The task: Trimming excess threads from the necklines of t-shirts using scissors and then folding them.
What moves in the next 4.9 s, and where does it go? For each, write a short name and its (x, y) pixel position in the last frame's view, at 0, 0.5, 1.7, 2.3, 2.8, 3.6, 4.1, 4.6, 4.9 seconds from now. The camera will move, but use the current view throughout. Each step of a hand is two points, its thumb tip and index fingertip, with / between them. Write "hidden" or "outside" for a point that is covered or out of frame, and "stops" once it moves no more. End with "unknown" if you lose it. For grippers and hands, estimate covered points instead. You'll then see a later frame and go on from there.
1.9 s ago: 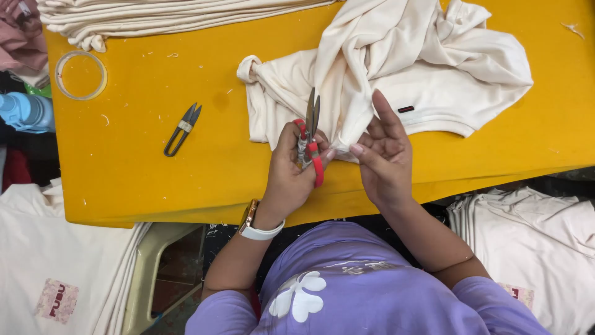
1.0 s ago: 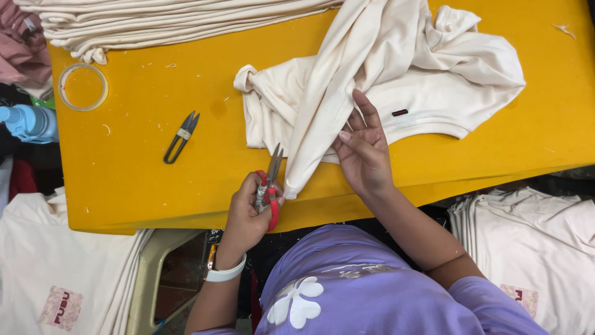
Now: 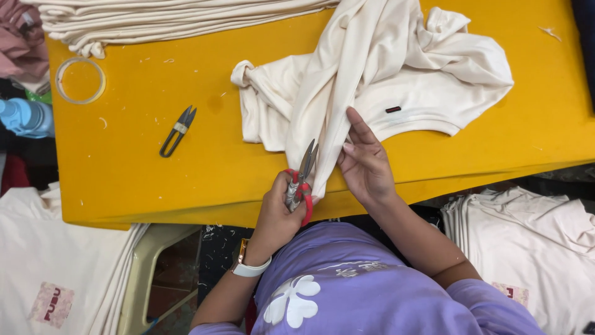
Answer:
red-handled scissors: (301, 182) (307, 187) (338, 173) (342, 170) (341, 169) (344, 169) (343, 172) (344, 174) (348, 170)
left hand: (320, 199)/(304, 189) (313, 205)/(303, 184) (326, 199)/(328, 175) (330, 197)/(331, 173) (331, 195)/(330, 170) (334, 198)/(335, 173) (333, 197)/(333, 173) (332, 199)/(335, 176) (335, 198)/(336, 170)
right hand: (345, 149)/(350, 113) (347, 156)/(367, 115) (361, 157)/(384, 123) (364, 154)/(386, 121) (365, 150)/(387, 120) (369, 153)/(389, 119) (370, 149)/(387, 119) (376, 150)/(391, 125) (371, 156)/(393, 122)

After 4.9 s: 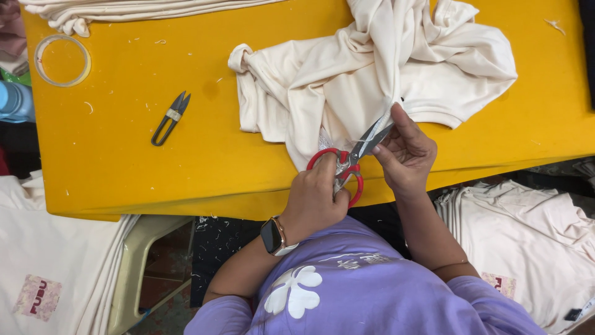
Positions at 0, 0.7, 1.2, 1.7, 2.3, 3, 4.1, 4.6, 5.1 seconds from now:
red-handled scissors: (351, 161) (353, 159) (354, 159) (352, 161) (353, 160) (355, 158) (357, 155) (360, 152) (360, 152)
left hand: (337, 190)/(338, 161) (340, 187)/(343, 157) (342, 188)/(343, 159) (339, 188)/(342, 161) (340, 187)/(344, 163) (340, 185)/(344, 159) (343, 183)/(348, 160) stops
right hand: (374, 147)/(399, 112) (378, 145)/(404, 109) (384, 141)/(409, 108) (381, 139)/(406, 109) (386, 138)/(405, 114) (388, 137)/(410, 108) (383, 138)/(406, 104) stops

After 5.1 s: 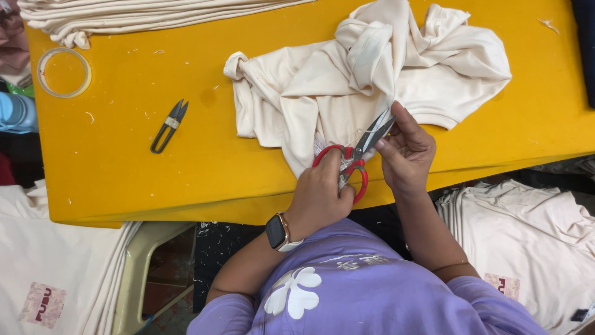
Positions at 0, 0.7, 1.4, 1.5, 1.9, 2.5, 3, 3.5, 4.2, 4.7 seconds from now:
red-handled scissors: (355, 155) (356, 155) (356, 153) (355, 153) (352, 157) (352, 155) (345, 157) (350, 158) (337, 157) (345, 157)
left hand: (343, 187)/(344, 160) (344, 187)/(346, 158) (345, 184)/(348, 158) (345, 184)/(349, 160) (342, 188)/(344, 165) (342, 186)/(346, 167) (336, 190)/(336, 161) (337, 187)/(343, 165) (330, 186)/(330, 158) (333, 185)/(337, 158)
right hand: (377, 143)/(400, 108) (376, 146)/(401, 111) (366, 151)/(397, 108) (367, 151)/(396, 109) (373, 145)/(397, 109) (384, 132)/(393, 117) (379, 136)/(402, 91) (376, 141)/(403, 97) (388, 129)/(408, 90) (383, 136)/(412, 92)

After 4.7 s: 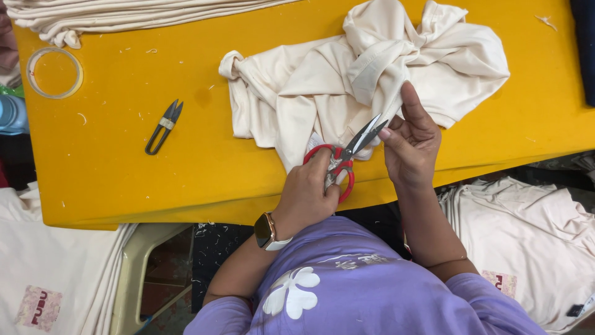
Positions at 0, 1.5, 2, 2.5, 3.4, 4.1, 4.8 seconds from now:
red-handled scissors: (343, 156) (339, 154) (341, 154) (328, 143) (350, 154) stops
left hand: (331, 185)/(335, 157) (331, 184)/(333, 157) (331, 185)/(336, 156) (326, 176)/(328, 146) (336, 181)/(340, 156) (340, 184)/(343, 157) (339, 183)/(345, 157)
right hand: (381, 135)/(410, 90) (388, 131)/(408, 95) (388, 130)/(409, 95) (403, 118)/(424, 77) (382, 135)/(413, 96) (382, 136)/(410, 99) (380, 135)/(405, 97)

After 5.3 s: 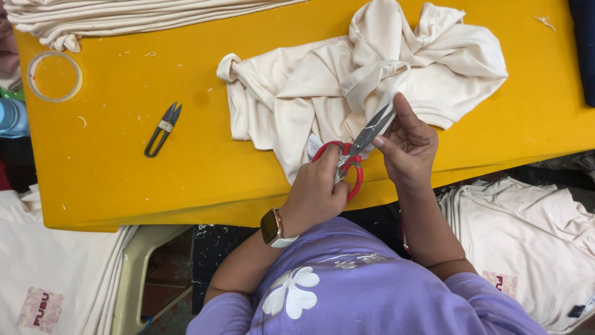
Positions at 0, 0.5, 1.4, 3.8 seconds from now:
red-handled scissors: (352, 152) (331, 127) (327, 154) (154, 148)
cream FUBU t-shirt: (363, 76) (365, 77) (365, 83) (332, 99)
left hand: (338, 183)/(344, 156) (348, 147)/(339, 128) (326, 183)/(316, 154) unknown
right hand: (373, 141)/(400, 99) (365, 154)/(377, 115) (371, 133)/(379, 108) outside

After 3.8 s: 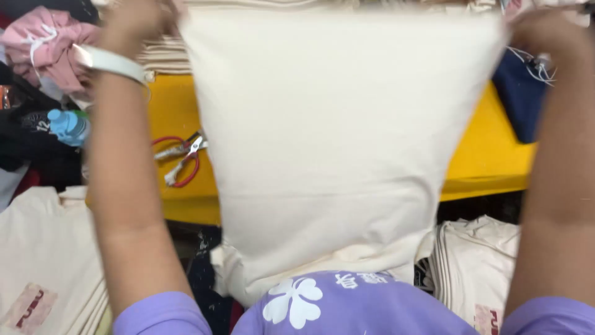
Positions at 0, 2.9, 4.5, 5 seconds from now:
cream FUBU t-shirt: (333, 144) (336, 153) (333, 94) (331, 112)
right hand: (512, 26)/(517, 34) (526, 185)/(506, 170) unknown

